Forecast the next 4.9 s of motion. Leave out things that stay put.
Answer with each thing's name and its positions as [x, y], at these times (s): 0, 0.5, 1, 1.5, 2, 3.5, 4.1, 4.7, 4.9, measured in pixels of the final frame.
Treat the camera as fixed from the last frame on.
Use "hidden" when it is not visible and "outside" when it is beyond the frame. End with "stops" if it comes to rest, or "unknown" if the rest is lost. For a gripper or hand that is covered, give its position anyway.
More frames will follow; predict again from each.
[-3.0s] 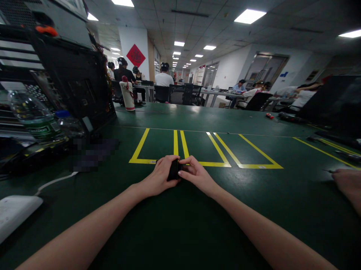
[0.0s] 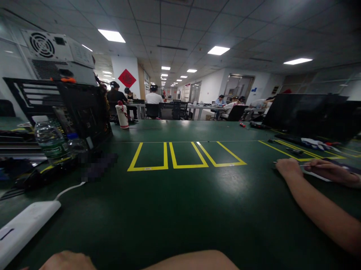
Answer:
small black device: hidden hidden [93, 228] [166, 171] stops

